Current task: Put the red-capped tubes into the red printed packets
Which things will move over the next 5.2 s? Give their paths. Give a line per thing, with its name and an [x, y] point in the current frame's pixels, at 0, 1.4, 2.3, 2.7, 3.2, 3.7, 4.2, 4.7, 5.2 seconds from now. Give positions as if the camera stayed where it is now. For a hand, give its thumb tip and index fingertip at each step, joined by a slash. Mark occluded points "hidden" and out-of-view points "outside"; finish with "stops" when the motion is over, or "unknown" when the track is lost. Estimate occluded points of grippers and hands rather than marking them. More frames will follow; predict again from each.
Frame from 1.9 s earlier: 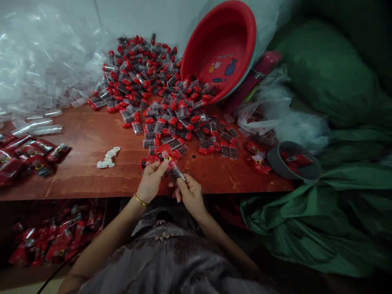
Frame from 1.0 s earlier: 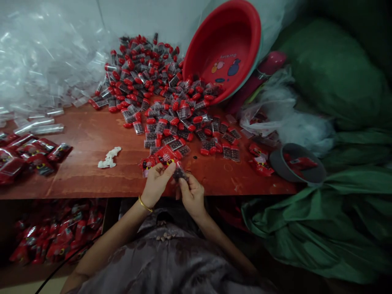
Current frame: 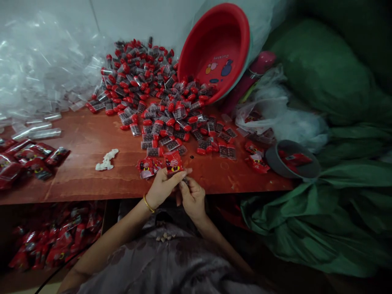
red printed packet: [174, 164] [58, 167] stops
red printed packet: [146, 167] [146, 167] [146, 167] [149, 168] [149, 167] [154, 159] [150, 168] stops
red-capped tube: hidden [195, 163] [196, 165] [188, 161] [180, 167] [178, 164] [178, 169] [179, 172] [173, 181]
left hand: [187, 173]/[192, 174] [109, 162]/[110, 163] [164, 153]/[162, 150] [156, 167]/[156, 157] [147, 164]/[147, 161] [159, 165]/[157, 158] [151, 170]/[150, 174] [152, 164]/[153, 168] [158, 168]/[158, 171]
right hand: [180, 181]/[175, 183] [192, 166]/[194, 158] [192, 167]/[192, 161] [184, 165]/[181, 165] [177, 166]/[179, 161] [164, 164]/[164, 175] [165, 170]/[165, 165] [176, 178]/[178, 169] [171, 187]/[172, 176]

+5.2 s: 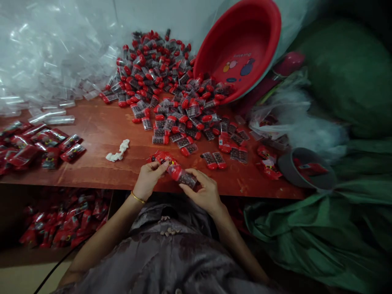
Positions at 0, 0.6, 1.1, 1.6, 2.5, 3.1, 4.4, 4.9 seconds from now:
red printed packet: [168, 163] [168, 156] [173, 152] [167, 150] [70, 146] stops
red-capped tube: [184, 177] [183, 170] [184, 166] [175, 164] hidden hidden hidden hidden
red-capped tube: [209, 160] [209, 160] [209, 160] [209, 160] [203, 158] [203, 159] [206, 161] [201, 162]
red printed packet: hidden hidden hidden hidden [159, 162] [162, 162] [168, 154] [172, 162]
crumpled white paper scrap: [124, 145] [124, 145] [124, 145] [124, 145] [125, 144] [140, 142] [138, 145] [138, 145]
left hand: [172, 163]/[170, 166] [179, 164]/[179, 162] [185, 163]/[184, 161] [179, 159]/[179, 162] [128, 148]/[121, 142] [158, 158]/[155, 149] [172, 158]/[168, 151] [174, 158]/[169, 162]
right hand: [182, 184]/[183, 172] [179, 174]/[181, 164] [178, 170]/[182, 161] [182, 171]/[181, 173] [197, 165]/[201, 158] [197, 165]/[199, 159] [175, 158]/[174, 169] [199, 161]/[192, 154]

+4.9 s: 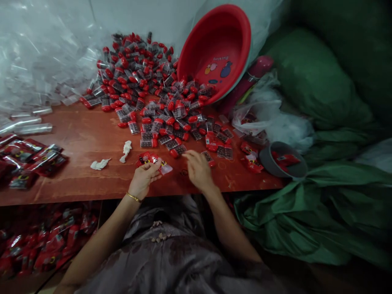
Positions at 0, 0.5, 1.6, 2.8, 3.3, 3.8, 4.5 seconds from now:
red-capped tube: [190, 163] [187, 164] [180, 182] [156, 168] hidden hidden hidden
red-capped tube: [208, 158] [208, 158] [208, 158] [208, 158] [192, 162] [192, 163] [196, 160]
red printed packet: [160, 166] [160, 167] [166, 169] [153, 163] [43, 160] [43, 160] hidden
left hand: [163, 162]/[158, 166] [161, 163]/[158, 165] [173, 175]/[170, 173] [165, 167]/[162, 171] [110, 150]/[103, 144] [130, 153]/[130, 150] [149, 158]/[147, 153]
right hand: [188, 162]/[181, 155] [195, 165]/[187, 157] [181, 185]/[178, 187] [164, 171]/[169, 175] [192, 166]/[194, 156] [191, 165]/[193, 157] [183, 166]/[182, 159]

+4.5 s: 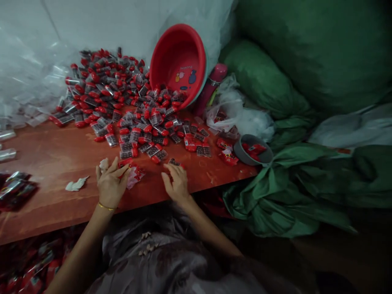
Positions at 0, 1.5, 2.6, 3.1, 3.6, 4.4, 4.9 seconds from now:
red-capped tube: [175, 163] [171, 165] [169, 188] [165, 194] [166, 195] [163, 195] [163, 192]
red printed packet: [134, 175] [144, 170] [145, 177] [144, 178] [143, 180] [142, 183] [145, 180]
left hand: [130, 170]/[128, 165] [143, 171]/[140, 174] [149, 173]/[145, 178] [151, 175]/[147, 182] unknown
right hand: [164, 172]/[163, 164] [170, 167]/[171, 160] [172, 190]/[176, 195] [166, 199]/[172, 204] [166, 200]/[171, 204] [164, 200]/[171, 205] [165, 197]/[168, 201]

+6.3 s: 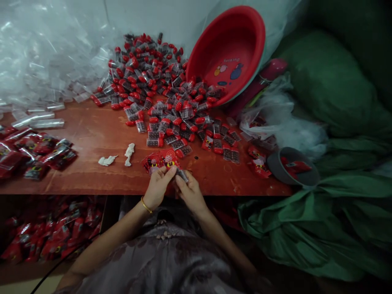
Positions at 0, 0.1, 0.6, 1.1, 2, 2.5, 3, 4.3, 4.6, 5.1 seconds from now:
red-capped tube: [181, 173] [180, 172] [165, 165] hidden hidden hidden hidden hidden hidden hidden
red printed packet: [171, 162] [169, 160] [161, 162] [9, 184] stops
red printed packet: [208, 143] [208, 143] [208, 143] [204, 148] [193, 175] [191, 176] [183, 168] [168, 166] [173, 171] [172, 172]
red-capped tube: hidden hidden hidden hidden [222, 146] [222, 146] [222, 146] [193, 174] [189, 180] [187, 180]
left hand: [178, 168]/[178, 172] [178, 165]/[177, 168] [170, 165]/[168, 170] [56, 148]/[76, 149] [189, 172]/[186, 171] [187, 180]/[182, 185] [183, 175]/[178, 176] [165, 161]/[164, 166] [171, 165]/[169, 168] [173, 166]/[171, 166]
right hand: [176, 176]/[176, 179] [176, 178]/[175, 179] [171, 169]/[173, 174] [197, 158]/[196, 153] [193, 176]/[193, 173] [190, 178]/[189, 170] [183, 168]/[179, 172] [192, 180]/[193, 167] [189, 187]/[187, 172] [187, 187]/[186, 174]

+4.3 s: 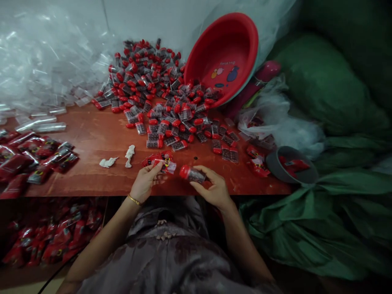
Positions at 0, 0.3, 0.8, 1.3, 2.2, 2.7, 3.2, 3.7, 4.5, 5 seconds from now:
red printed packet: [167, 166] [171, 170] [171, 171] [169, 165] [158, 158] [150, 158] [152, 160] [160, 164] [169, 166] [158, 166]
red-capped tube: [192, 174] [188, 180] [186, 179] [180, 176] [168, 169] [161, 167] [162, 165] [165, 168] [171, 170] [160, 169]
left hand: [165, 162]/[164, 167] [170, 166]/[169, 168] [172, 166]/[171, 166] [177, 170]/[175, 171] [169, 161]/[172, 167] [164, 162]/[168, 164] [166, 163]/[175, 166] [169, 168]/[177, 169] [184, 172]/[179, 181] [166, 168]/[166, 171]
right hand: [191, 180]/[192, 168] [188, 187]/[186, 172] [186, 187]/[185, 174] [177, 183]/[179, 172] [176, 176]/[173, 176] [170, 170]/[167, 175] unknown

